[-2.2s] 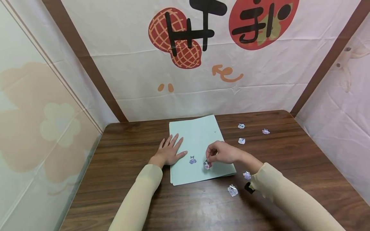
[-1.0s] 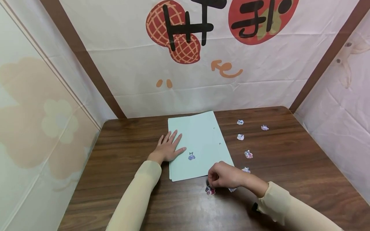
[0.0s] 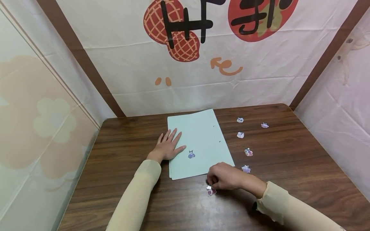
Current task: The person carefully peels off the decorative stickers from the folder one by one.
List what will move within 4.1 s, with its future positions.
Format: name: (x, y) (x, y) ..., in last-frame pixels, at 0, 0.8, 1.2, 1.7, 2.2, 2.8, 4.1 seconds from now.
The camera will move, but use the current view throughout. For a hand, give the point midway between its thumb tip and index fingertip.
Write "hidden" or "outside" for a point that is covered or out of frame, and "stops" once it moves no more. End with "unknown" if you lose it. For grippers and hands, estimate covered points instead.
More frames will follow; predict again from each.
right hand: (206, 186) (197, 169) (191, 165) (186, 156) (183, 151) stops

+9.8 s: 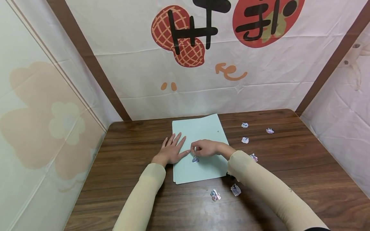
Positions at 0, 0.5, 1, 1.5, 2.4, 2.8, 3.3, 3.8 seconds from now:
purple cartoon sticker: (195, 159) (195, 158) (193, 158) (186, 172) (182, 202) (182, 203) (182, 202) (185, 201)
right hand: (186, 153) (186, 152) (185, 154) (178, 170) (174, 199) (175, 201) (173, 196) (187, 159)

